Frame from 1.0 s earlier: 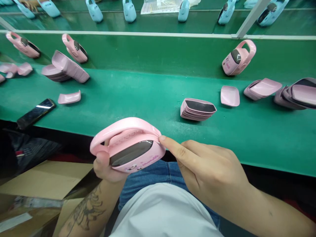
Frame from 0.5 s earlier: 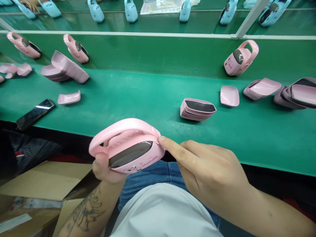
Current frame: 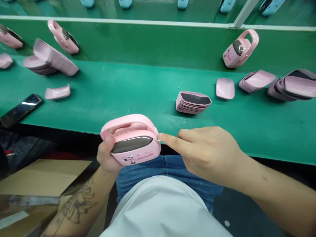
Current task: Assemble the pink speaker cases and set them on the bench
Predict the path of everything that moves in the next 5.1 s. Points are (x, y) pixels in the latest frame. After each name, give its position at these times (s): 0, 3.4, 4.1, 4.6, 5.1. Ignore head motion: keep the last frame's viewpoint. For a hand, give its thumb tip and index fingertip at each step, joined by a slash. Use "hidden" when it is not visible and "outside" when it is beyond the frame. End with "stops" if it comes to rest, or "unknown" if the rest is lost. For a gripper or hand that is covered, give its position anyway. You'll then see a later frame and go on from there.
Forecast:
pink speaker with handle: (132, 142) hidden (73, 110) (66, 98) (50, 94)
white-handled screwdriver: hidden (159, 198) hidden hidden (229, 102)
right hand: (186, 143)/(161, 137) (161, 180)/(150, 172) unknown

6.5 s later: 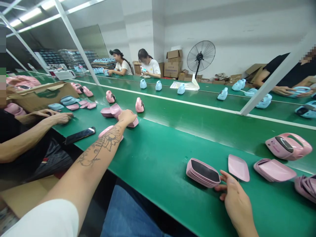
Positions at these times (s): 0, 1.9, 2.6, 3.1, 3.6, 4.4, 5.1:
stack of pink covers: (132, 121) (131, 121) (183, 135) (203, 149) (203, 149) (204, 153) (205, 150)
pink cover with black lining: hidden hidden hidden hidden hidden (206, 144) (238, 148)
left hand: (135, 115)/(132, 113) (132, 118)/(131, 120) (184, 135)/(185, 133) (204, 149)/(199, 144) (193, 145)/(194, 143) (196, 143)/(195, 140) (204, 138)/(202, 128)
right hand: (229, 174)/(219, 171) (224, 173)/(218, 172) (220, 148)/(213, 150) (215, 145)/(212, 146) (217, 146)/(212, 145) (220, 145)/(217, 141) (259, 148)/(232, 138)

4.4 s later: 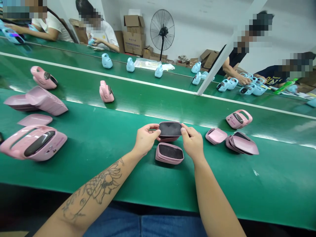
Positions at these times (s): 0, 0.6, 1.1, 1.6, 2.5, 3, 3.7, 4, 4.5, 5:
pink speaker with handle: (106, 92) (106, 92) (117, 125) (138, 185) (123, 192) (128, 199) (134, 201) (133, 205) (134, 208) (134, 204)
pink cover with black lining: (170, 129) (195, 129) (204, 126) (189, 166) (156, 202) (142, 210) (137, 220) (137, 223) (137, 227) (137, 226)
left hand: (161, 130)/(160, 127) (167, 125)/(165, 113) unknown
right hand: (182, 128)/(179, 124) (210, 126)/(191, 120) (223, 125)/(198, 115) (222, 166)/(175, 140) (171, 226)/(156, 177) outside/(146, 182) outside/(142, 198) outside/(141, 204) outside/(140, 208) outside/(139, 206)

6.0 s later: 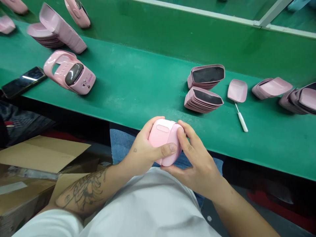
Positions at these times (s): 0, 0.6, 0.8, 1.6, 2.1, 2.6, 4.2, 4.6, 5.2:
pink speaker with handle: (161, 138) (159, 144) (159, 144) (163, 135) (165, 136) (163, 125) (177, 115) (168, 110) (187, 117)
pink cover with black lining: (172, 145) (170, 153) (170, 153) (173, 146) (175, 146) (173, 134) hidden (166, 126) (194, 134)
left hand: (177, 146)/(165, 120) (177, 156)/(164, 125) (179, 159)/(165, 126) (181, 134)/(168, 120) (182, 131)/(169, 120) (165, 153)/(151, 103) (145, 110)/(167, 100) (132, 82)/(166, 95) (188, 150)/(185, 96)
right hand: (166, 159)/(178, 127) (164, 166)/(175, 138) (163, 166)/(173, 139) (163, 170)/(177, 124) (163, 167)/(178, 121) (201, 129)/(165, 120) (219, 121)/(187, 104) (218, 117)/(186, 97) (216, 113)/(186, 102)

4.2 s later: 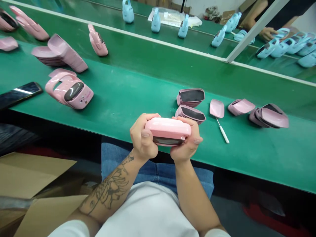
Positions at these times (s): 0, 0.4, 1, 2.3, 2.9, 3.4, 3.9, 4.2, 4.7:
pink speaker with handle: (168, 130) (155, 125) (176, 133) hidden (146, 145) (149, 143) (144, 142) (143, 143) (142, 136)
pink cover with black lining: hidden (156, 140) (183, 147) hidden (140, 157) hidden hidden hidden (135, 143)
left hand: (142, 127)/(160, 117) (131, 103)/(159, 113) (178, 160)/(173, 117) (144, 130)/(161, 110) (126, 121)/(155, 119) (134, 123)/(156, 128) (145, 130)/(158, 127) (143, 133)/(156, 130) (131, 115)/(145, 119)
right hand: (199, 135)/(176, 121) (199, 132)/(175, 115) (200, 128)/(175, 119) (155, 157)/(200, 141) (162, 163)/(180, 130) (152, 151)/(155, 126) (151, 151)/(152, 128) (150, 151)/(152, 130) (147, 147)/(166, 121)

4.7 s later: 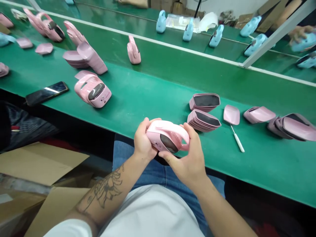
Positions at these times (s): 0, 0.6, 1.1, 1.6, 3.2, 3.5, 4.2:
pink speaker with handle: (167, 137) (227, 54) (223, 75) (240, 74) stops
pink speaker with handle: (133, 51) (133, 51) (133, 51) (133, 51) (155, 88) (168, 136) (157, 144)
pink cover with black lining: (157, 143) (212, 64) (216, 79) (232, 79) stops
pink cover with black lining: hidden hidden hidden (205, 96) (268, 99) (209, 121) (206, 137)
left hand: (149, 115)/(161, 121) (190, 71)/(190, 73) (195, 92)/(196, 90) (194, 94)/(197, 90) (151, 54)/(163, 71) (165, 120)/(181, 131) (168, 143)/(158, 122)
right hand: (163, 148)/(184, 124) (215, 73)/(224, 66) (222, 79)/(227, 78) (219, 90)/(219, 95) outside/(270, 72) (246, 124)/(207, 101) (238, 141)/(205, 121)

